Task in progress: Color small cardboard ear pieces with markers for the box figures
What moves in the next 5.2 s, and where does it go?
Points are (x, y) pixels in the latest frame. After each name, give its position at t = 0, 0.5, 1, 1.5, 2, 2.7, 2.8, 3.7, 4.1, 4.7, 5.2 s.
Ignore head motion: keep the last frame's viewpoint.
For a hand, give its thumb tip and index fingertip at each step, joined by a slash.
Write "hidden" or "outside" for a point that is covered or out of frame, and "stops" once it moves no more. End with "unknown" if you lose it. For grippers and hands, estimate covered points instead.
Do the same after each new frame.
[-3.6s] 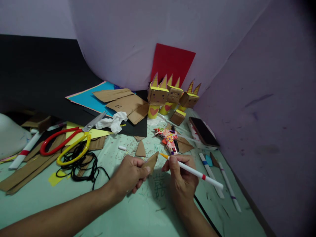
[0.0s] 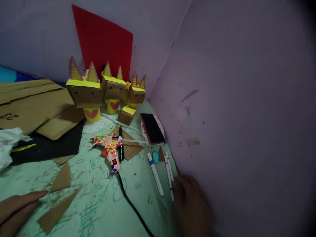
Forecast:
white marker with pink and purple tips: (169, 180) (167, 172) outside (57, 231) (79, 220) (87, 212) (89, 206) (97, 207) (97, 207) (92, 231) (90, 226)
pointed cardboard ear piece: (56, 212) (56, 212) (56, 212) (56, 212) (56, 212) (56, 212) (56, 212) (65, 205) (69, 206) (72, 193) (76, 191)
white cap of pink marker tip: hidden hidden (72, 224) (53, 226) outside hidden hidden (12, 217) stops
right hand: (177, 184)/(175, 181) (175, 184)/(173, 192) (109, 233)/outside (49, 236)/outside (58, 231)/outside (78, 190)/(95, 186) (86, 182)/(99, 180) (63, 198)/(80, 186) (60, 205)/(83, 189) (59, 222)/(67, 216) (63, 219)/(62, 221)

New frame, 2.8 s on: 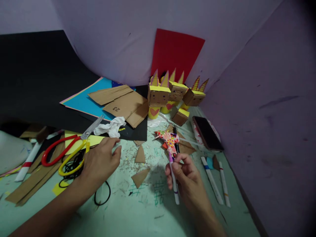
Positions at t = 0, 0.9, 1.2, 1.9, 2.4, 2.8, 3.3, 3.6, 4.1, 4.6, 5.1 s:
white marker with pink and purple tips: (174, 180) (178, 183) (178, 182) (181, 197) (177, 194) (174, 193) (179, 192) (177, 190) (180, 189) (176, 192) (179, 186)
pointed cardboard ear piece: (140, 177) (146, 173) (150, 176) (148, 169) (149, 168) (149, 168) (149, 170) (149, 171) (149, 172) stops
left hand: (118, 146)/(119, 142) (152, 181)/(141, 185) (155, 189)/(145, 192) (151, 176)/(146, 186) (150, 176)/(146, 187) (148, 175)/(145, 187) (149, 176)/(144, 188) stops
right hand: (171, 162)/(174, 163) (155, 167)/(159, 164) (154, 171)/(163, 166) (157, 181)/(159, 180) (155, 181)/(154, 182) (153, 181)/(152, 182) (158, 178)/(156, 179) (156, 177)/(155, 178) (159, 175)/(157, 177) (156, 178)/(155, 179) (160, 173)/(159, 173)

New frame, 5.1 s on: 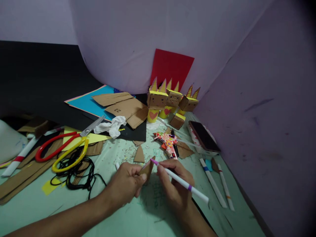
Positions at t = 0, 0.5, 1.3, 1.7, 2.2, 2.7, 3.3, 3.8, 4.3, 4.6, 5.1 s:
white marker with pink and purple tips: (180, 180) (184, 178) (186, 178) (183, 181) (176, 163) (176, 160) (175, 164) (171, 167) (161, 172) (161, 193) (157, 188)
pointed cardboard ear piece: (148, 169) (148, 169) (148, 167) (148, 169) (136, 156) (132, 153) stops
white cap of pink marker tip: (118, 166) (118, 166) (118, 166) (118, 166) (118, 166) (118, 166) (141, 171) (146, 172) (158, 201) (180, 213) (168, 215)
white cap of purple marker tip: hidden hidden hidden hidden hidden hidden (197, 160) (192, 164) (165, 143) (137, 168) hidden
left hand: (149, 174)/(143, 186) (150, 174)/(144, 185) (150, 173)/(144, 183) (149, 174)/(143, 184) (144, 165)/(130, 179) (118, 156)/(119, 159) (141, 171)/(141, 174) (148, 171)/(145, 176) (146, 165)/(146, 171) (138, 164)/(143, 169) (121, 142)/(116, 151)
right hand: (160, 168)/(159, 168) (163, 165)/(162, 165) (166, 164)/(164, 165) (163, 166)/(162, 167) (165, 159)/(161, 170) (169, 156)/(164, 166) (165, 159)/(160, 168) (157, 164)/(154, 170) (159, 165)/(157, 183) (153, 182)/(163, 203) (151, 180)/(158, 202)

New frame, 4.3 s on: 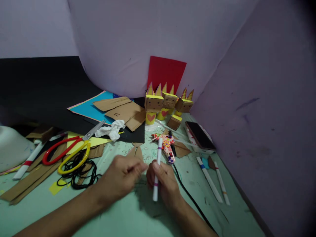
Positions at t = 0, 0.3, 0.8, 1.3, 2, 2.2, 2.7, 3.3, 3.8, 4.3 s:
white marker with pink and purple tips: (157, 170) (157, 188) (154, 184) (170, 163) (167, 160) (172, 162) (193, 162) (180, 181) (176, 182) (177, 181)
pointed cardboard ear piece: (131, 153) (131, 153) (131, 153) (130, 154) (141, 156) (147, 164) (148, 168) (146, 163) stops
white cap of pink marker tip: (155, 195) (171, 204) (160, 206) hidden hidden hidden hidden hidden hidden hidden
white cap of purple marker tip: (160, 143) (136, 166) hidden hidden hidden (121, 155) stops
left hand: (144, 163)/(144, 170) (136, 163)/(142, 168) (120, 144)/(116, 153) (129, 153)/(126, 158) (142, 160)/(137, 164) (152, 169)/(144, 172) (154, 173)/(149, 185) (152, 170)/(148, 181) (153, 170)/(146, 183) (153, 170)/(145, 183)
right hand: (156, 163)/(155, 180) (150, 178)/(160, 197) (148, 177)/(156, 197) (164, 157)/(165, 142) (155, 166)/(163, 152) (154, 162)/(165, 156) (187, 156)/(175, 151) (158, 171)/(159, 174) stops

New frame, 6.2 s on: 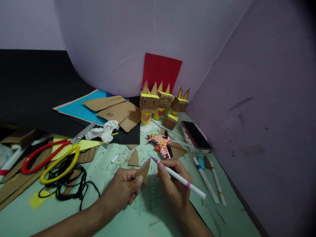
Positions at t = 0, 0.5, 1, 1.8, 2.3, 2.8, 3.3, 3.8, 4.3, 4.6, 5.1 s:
white marker with pink and purple tips: (179, 178) (178, 176) (179, 177) (169, 185) (169, 184) (173, 180) (177, 179) (168, 184) (170, 182) (169, 182) (183, 173)
right hand: (159, 166)/(160, 168) (162, 167)/(162, 167) (163, 166)/(161, 166) (153, 177)/(151, 178) (154, 175)/(151, 178) (157, 171)/(155, 174) (160, 168)/(157, 171) (152, 177)/(150, 180) (152, 175)/(151, 180) (152, 176)/(150, 179) (168, 161)/(166, 165)

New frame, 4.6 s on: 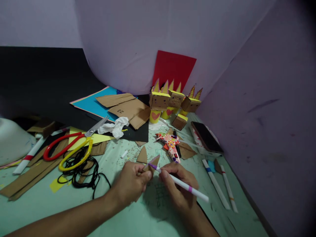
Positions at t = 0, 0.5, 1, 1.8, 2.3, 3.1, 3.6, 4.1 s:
white marker with pink and purple tips: (179, 182) (195, 174) (178, 170) (191, 167) (188, 169) (197, 171) (191, 172) (191, 171)
pointed cardboard ear piece: (153, 165) (150, 162) (153, 168) (149, 172) (149, 174) stops
left hand: (156, 173)/(147, 183) (153, 169)/(150, 178) (158, 174)/(150, 185) (153, 173)/(147, 176) (152, 174)/(149, 176) (153, 173)/(147, 175) (155, 176)/(150, 177) (154, 176)/(150, 178)
right hand: (162, 173)/(159, 177) (179, 161)/(175, 164) (160, 164)/(165, 160) (183, 158)/(169, 152) (173, 162)/(171, 167) (177, 162)/(175, 166) (173, 164)/(171, 169) (173, 164)/(171, 170)

